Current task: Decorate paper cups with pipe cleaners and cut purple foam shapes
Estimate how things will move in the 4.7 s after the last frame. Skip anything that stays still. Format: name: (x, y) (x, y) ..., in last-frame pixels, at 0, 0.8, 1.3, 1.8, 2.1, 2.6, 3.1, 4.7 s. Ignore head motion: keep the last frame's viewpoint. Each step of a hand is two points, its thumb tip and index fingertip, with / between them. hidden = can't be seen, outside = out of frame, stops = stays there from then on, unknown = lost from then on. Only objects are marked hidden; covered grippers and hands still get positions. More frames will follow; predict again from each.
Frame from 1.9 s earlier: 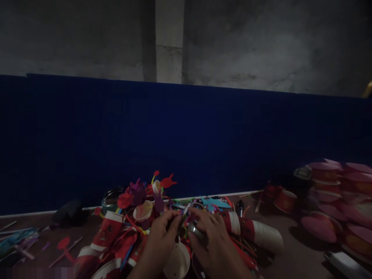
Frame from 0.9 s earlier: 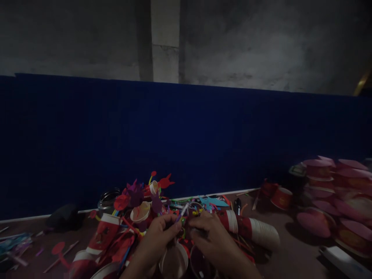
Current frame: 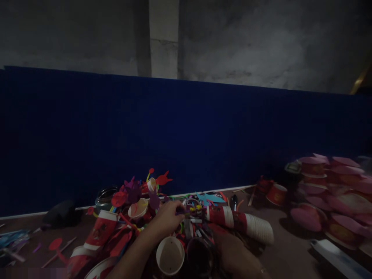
bundle of green, yellow and purple straws: (184, 218) (185, 219) (186, 218) (185, 220) (185, 220) (186, 219) (185, 220) (165, 228)
red-handled scissors: (216, 232) (210, 230) (206, 227) (205, 227) (205, 227) (208, 227) (211, 228) (201, 234)
left hand: (183, 216)/(187, 213) (180, 219)/(188, 219) (182, 221)/(190, 220) (183, 218)/(190, 218) (183, 218)/(190, 218) (184, 217)/(191, 217) (183, 217)/(190, 217) (170, 201)/(181, 209)
right hand: (214, 247)/(205, 240) (224, 243)/(209, 229) (217, 237)/(203, 229) (219, 238)/(204, 228) (217, 236)/(204, 228) (219, 237)/(205, 227) (219, 235)/(207, 228) (203, 241)/(194, 228)

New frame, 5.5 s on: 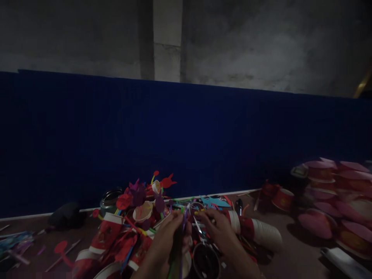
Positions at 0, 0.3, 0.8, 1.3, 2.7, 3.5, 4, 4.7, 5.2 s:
red and white paper cup: (183, 263) (183, 263) (183, 263) (183, 263) (183, 263) (183, 263) (177, 262) (186, 233) (188, 232)
bundle of green, yellow and purple straws: (181, 233) (184, 234) (192, 236) (191, 226) (189, 224) (188, 225) (194, 212) (200, 209) (199, 214)
left hand: (185, 210)/(185, 224) (187, 212)/(187, 214) (193, 231)/(198, 227) (186, 214)/(186, 212) (192, 222)/(186, 219) (187, 216)/(184, 225) (186, 257)/(183, 221) (183, 247)/(191, 210) (185, 249)/(190, 211)
right hand: (200, 215)/(196, 223) (190, 205)/(187, 207) (198, 201)/(195, 202) (189, 214)/(186, 210) (187, 218)/(187, 221) (190, 221)/(189, 222) (193, 209)/(196, 208) (204, 208)/(204, 207) (201, 215)/(199, 212)

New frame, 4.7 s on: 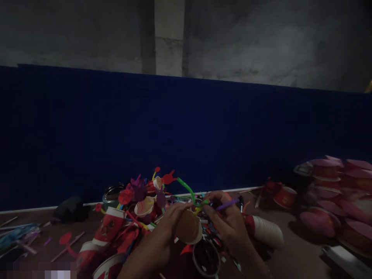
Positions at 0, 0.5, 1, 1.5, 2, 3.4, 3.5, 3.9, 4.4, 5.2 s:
red and white paper cup: (187, 229) (189, 228) (190, 219) (190, 216) (192, 220) stops
bundle of green, yellow and purple straws: (201, 205) (201, 210) (202, 207) (208, 206) (208, 209) (201, 214) (201, 214) (201, 215) (198, 216) (195, 222)
left hand: (184, 242)/(192, 206) (186, 244)/(191, 207) (193, 234)/(186, 198) (195, 230)/(187, 197) (197, 236)/(190, 201) (201, 235)/(193, 204) (200, 233)/(194, 206) (199, 237)/(191, 205) (200, 237)/(194, 209) (201, 237)/(198, 221)
right hand: (205, 204)/(205, 203) (202, 211)/(201, 208) (206, 206)/(203, 206) (212, 205)/(212, 202) (211, 209)/(209, 204) (203, 215)/(201, 214) (203, 215)/(200, 213) (202, 218)/(199, 211) (199, 219)/(196, 219) (196, 222)/(190, 225)

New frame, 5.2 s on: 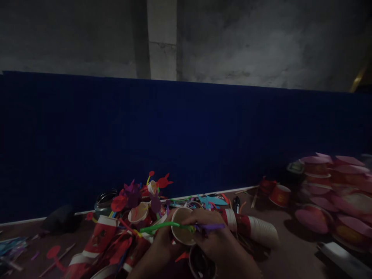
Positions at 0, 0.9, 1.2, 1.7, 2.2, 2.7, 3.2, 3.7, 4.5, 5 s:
red and white paper cup: (184, 227) (193, 211) (194, 211) (195, 213) (198, 220) (196, 229) (192, 234) (192, 235) (190, 238) (193, 232)
bundle of green, yellow and purple straws: (187, 227) (207, 202) (211, 197) (209, 201) (213, 215) (205, 222) (193, 228) (193, 232) (190, 229) (200, 232)
left hand: (194, 242)/(192, 225) (186, 224)/(180, 201) (189, 223)/(182, 200) (186, 223)/(182, 204) (183, 225)/(189, 211) (202, 252)/(196, 217) (198, 251)/(191, 216) (197, 252)/(194, 218) (198, 263)/(190, 217) (198, 251)/(193, 217)

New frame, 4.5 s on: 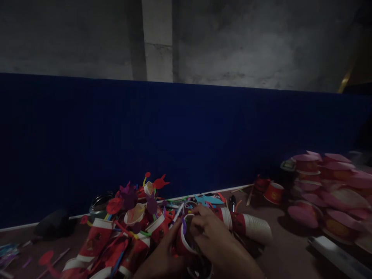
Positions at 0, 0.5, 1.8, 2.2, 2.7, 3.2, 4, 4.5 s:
red and white paper cup: (186, 237) (189, 232) (180, 216) (189, 228) (184, 226) (188, 232) (188, 233) (185, 230)
bundle of green, yellow and purple straws: (186, 229) (195, 231) (181, 218) (190, 217) (186, 226) (190, 234) (190, 237) (190, 240)
left hand: (194, 262)/(186, 217) (194, 251)/(189, 217) (185, 226)/(169, 208) (189, 239)/(179, 213) (191, 236)/(181, 211) (192, 245)/(185, 215) (197, 247)/(189, 218) (193, 243)/(185, 215)
right hand: (196, 227)/(192, 240) (195, 211)/(192, 220) (208, 201)/(203, 195) (192, 202)/(188, 214) (188, 213)/(186, 227) (195, 220)/(193, 235) (195, 219)/(188, 230) (193, 216)/(189, 227)

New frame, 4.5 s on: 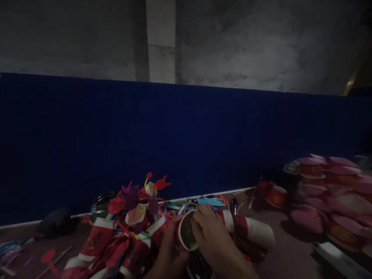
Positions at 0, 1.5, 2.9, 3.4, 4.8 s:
bundle of green, yellow and purple straws: (191, 242) (191, 242) (190, 233) (189, 236) (186, 227)
left hand: (195, 246)/(186, 216) (196, 247)/(186, 217) (193, 243)/(187, 216) (193, 245)/(186, 216) (188, 255)/(187, 222)
right hand: (195, 218)/(191, 229) (195, 216)/(190, 226) (195, 219)/(189, 228) (193, 222)/(186, 229) (200, 217)/(192, 220)

